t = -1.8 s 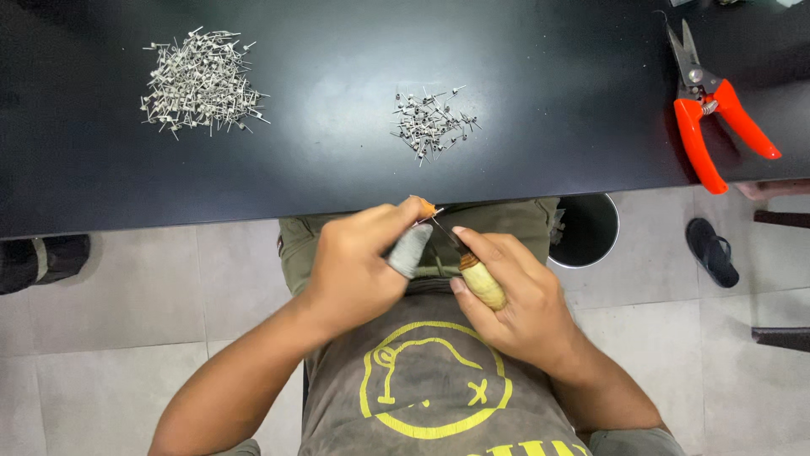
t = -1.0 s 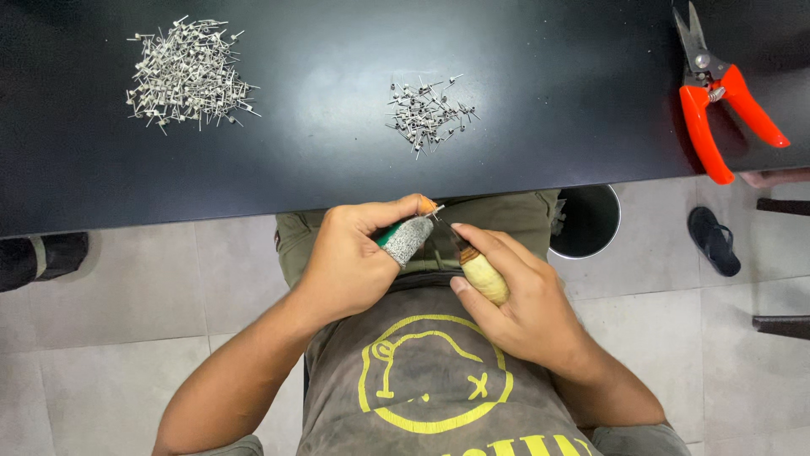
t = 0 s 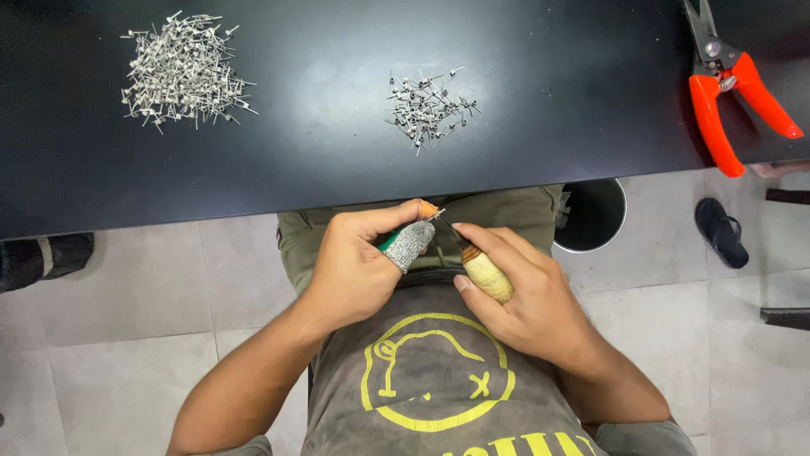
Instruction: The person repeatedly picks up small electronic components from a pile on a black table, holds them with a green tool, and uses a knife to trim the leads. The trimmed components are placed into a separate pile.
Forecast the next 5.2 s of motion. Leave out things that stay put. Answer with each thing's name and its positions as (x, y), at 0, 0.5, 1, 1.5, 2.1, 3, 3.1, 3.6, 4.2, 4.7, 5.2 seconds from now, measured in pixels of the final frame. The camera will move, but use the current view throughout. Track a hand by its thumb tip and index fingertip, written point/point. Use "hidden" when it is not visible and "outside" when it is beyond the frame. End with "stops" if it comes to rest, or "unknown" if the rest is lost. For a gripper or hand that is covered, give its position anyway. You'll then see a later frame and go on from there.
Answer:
knife with tape-wrapped handle: (476, 260) (481, 260) (476, 259) (471, 269) (514, 291) (493, 328) (490, 318) (566, 244) (499, 85) (604, 89) (541, 211)
small metal component with leads: (437, 214) (434, 212) (429, 217) (422, 223) (417, 267) (407, 363) (405, 359) (398, 356) hidden hidden hidden
left hand: (429, 235)/(442, 206) (414, 230)/(423, 228) (405, 235)/(423, 229) (413, 237)/(423, 225) (410, 323)/(404, 287) (394, 360)/(398, 347) (389, 363)/(386, 367) (385, 373)/(401, 323) (204, 89)/(156, 57) (403, 207)/(411, 189) (442, 247)/(463, 229)
right hand: (462, 278)/(459, 227) (465, 280)/(460, 228) (463, 279)/(456, 230) (461, 284)/(448, 237) (491, 296)/(471, 268) (480, 338)/(455, 320) (484, 332)/(462, 315) (518, 232)/(518, 222) (483, 104)/(491, 77) (514, 132)/(543, 91) (464, 234)/(488, 200)

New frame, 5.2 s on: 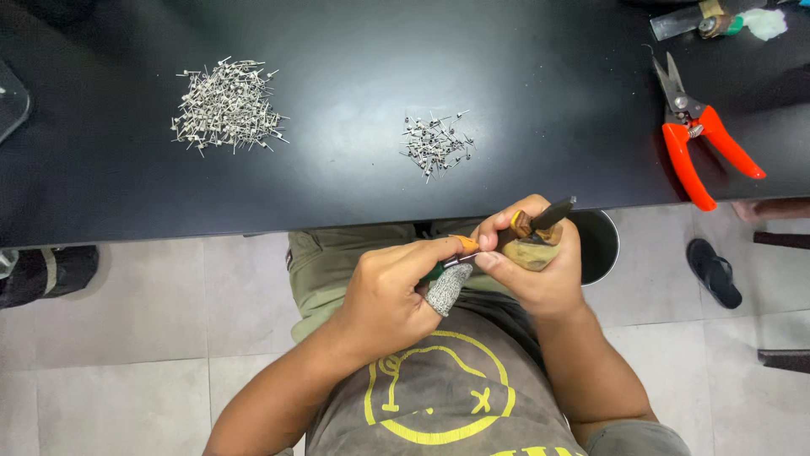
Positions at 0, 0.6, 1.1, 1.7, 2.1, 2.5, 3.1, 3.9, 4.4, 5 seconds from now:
knife with tape-wrapped handle: (538, 236) (474, 276) (472, 277) (475, 279) (474, 274) (476, 279) (484, 277) (473, 282) (519, 295) (505, 330)
small metal component with leads: (462, 260) (434, 226) (440, 228) (440, 232) (443, 226) (443, 233) (444, 231) (431, 238) (428, 281) (424, 361)
left hand: (449, 263)/(469, 247) (429, 248)/(436, 224) (426, 245)/(434, 227) (423, 240)/(439, 228) (436, 246)/(447, 223) (435, 250)/(441, 222) (428, 246)/(445, 239) (430, 254)/(433, 239) (428, 319)/(421, 305) (418, 368)/(415, 354)
right hand: (468, 255)/(490, 225) (453, 291)/(461, 239) (457, 290)/(456, 242) (459, 292)/(457, 245) (460, 290)/(459, 243) (464, 299)/(461, 249) (471, 298)/(465, 245) (466, 297)/(454, 250) (505, 299)/(485, 285) (508, 328)/(472, 326)

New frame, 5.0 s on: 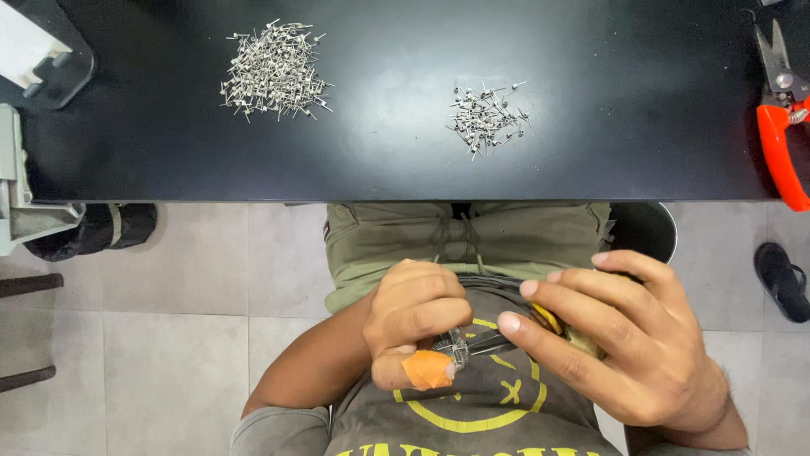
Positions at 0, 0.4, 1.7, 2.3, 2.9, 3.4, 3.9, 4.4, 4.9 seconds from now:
knife with tape-wrapped handle: (547, 327) (552, 300) (663, 141) (536, 229) (510, 263) (509, 265) (504, 263) (509, 269) (512, 264)
left hand: (448, 357)/(446, 342) (436, 359)/(439, 357) (473, 223)/(492, 199) (465, 223)/(488, 209) (459, 236)/(475, 204) (440, 234)/(467, 200) (459, 234)/(473, 209) stops
right hand: (550, 325)/(510, 320) (542, 314)/(513, 293) (564, 164)/(608, 120) (500, 255)/(545, 184) (492, 277)/(495, 222) (496, 273)/(496, 224) (489, 272)/(490, 226) (493, 286)/(493, 234) (496, 282)/(496, 228)

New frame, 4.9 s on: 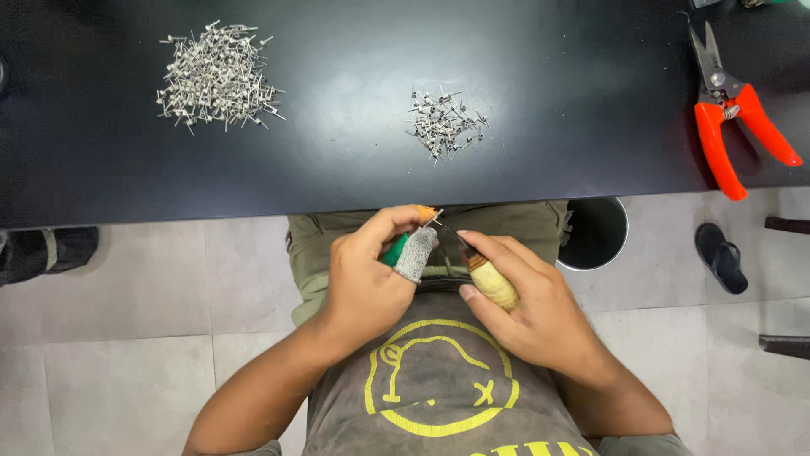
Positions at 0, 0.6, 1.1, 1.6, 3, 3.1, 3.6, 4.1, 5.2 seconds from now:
knife with tape-wrapped handle: (481, 267) (482, 270) (476, 278) (530, 309) (501, 109) (542, 90) (560, 223) (496, 233) (480, 262)
small metal component with leads: hidden hidden hidden hidden hidden (336, 161) (481, 236) (437, 209) (442, 205)
left hand: (430, 242)/(436, 214) (414, 237)/(435, 224) (429, 244)/(432, 230) (418, 348)/(423, 336) (291, 139)/(248, 89) (344, 179)/(316, 134) (434, 256)/(472, 239) (433, 219)/(442, 204) (408, 221)/(429, 197)
right hand: (466, 286)/(463, 233) (469, 290)/(462, 240) (470, 291)/(460, 244) (506, 307)/(494, 299) (489, 132)/(484, 110) (487, 118)/(497, 94) (482, 241)/(509, 212) (464, 264)/(504, 181) (466, 276)/(465, 226)

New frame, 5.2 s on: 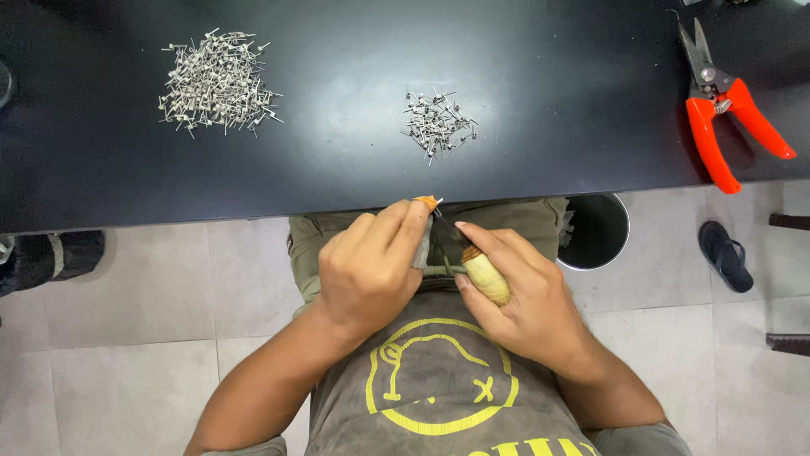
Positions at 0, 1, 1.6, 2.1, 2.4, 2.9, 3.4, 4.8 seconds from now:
knife with tape-wrapped handle: (476, 262) (476, 268) (477, 264) (476, 269) (476, 267) (476, 266) (475, 267) (509, 310)
small metal component with leads: (437, 206) (426, 216) (426, 219) (431, 221) (429, 221) (428, 219) (431, 225) (415, 340)
left hand: (404, 222)/(425, 198) (419, 238)/(426, 210) (424, 241)/(433, 219) (418, 239)/(427, 217) (422, 242)/(433, 222) (422, 241)/(431, 221) (412, 242)/(426, 238) (411, 331)/(396, 336)
right hand: (463, 276)/(461, 227) (462, 285)/(457, 236) (465, 282)/(455, 234) (463, 289)/(455, 239) (463, 288)/(456, 237) (464, 287)/(456, 236) (463, 290)/(453, 241) (497, 321)/(479, 301)

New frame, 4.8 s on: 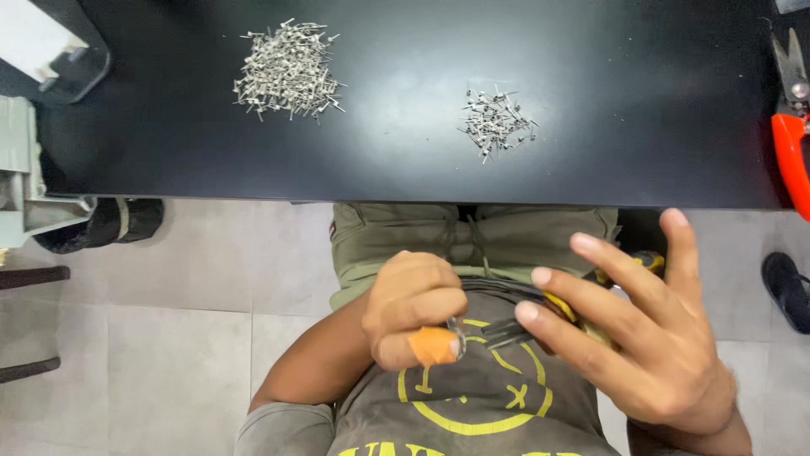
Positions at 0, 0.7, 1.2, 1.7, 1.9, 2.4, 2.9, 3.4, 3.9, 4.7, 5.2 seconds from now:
knife with tape-wrapped handle: (557, 319) (571, 288) (562, 126) (647, 103) (642, 173) (598, 232) (554, 232) (517, 265) stops
small metal component with leads: hidden hidden hidden hidden hidden (524, 250) (500, 227) (483, 211) (485, 208) (480, 216) (479, 216)
left hand: (454, 328)/(439, 331) (433, 343)/(433, 345) (306, 103)/(290, 80) (456, 220)/(465, 188) (501, 248)/(522, 240) (502, 254)/(530, 247) (494, 248)/(508, 226) (475, 231)/(480, 210) (446, 226)/(474, 203) (467, 230)/(479, 210) (472, 236)/(479, 205)
right hand: (543, 329)/(526, 306) (537, 306)/(516, 290) (554, 130)/(553, 119) (559, 140)/(582, 110) (561, 208)/(592, 155) (522, 248)/(545, 219) (516, 252)/(555, 201) (498, 280)/(503, 229) stops

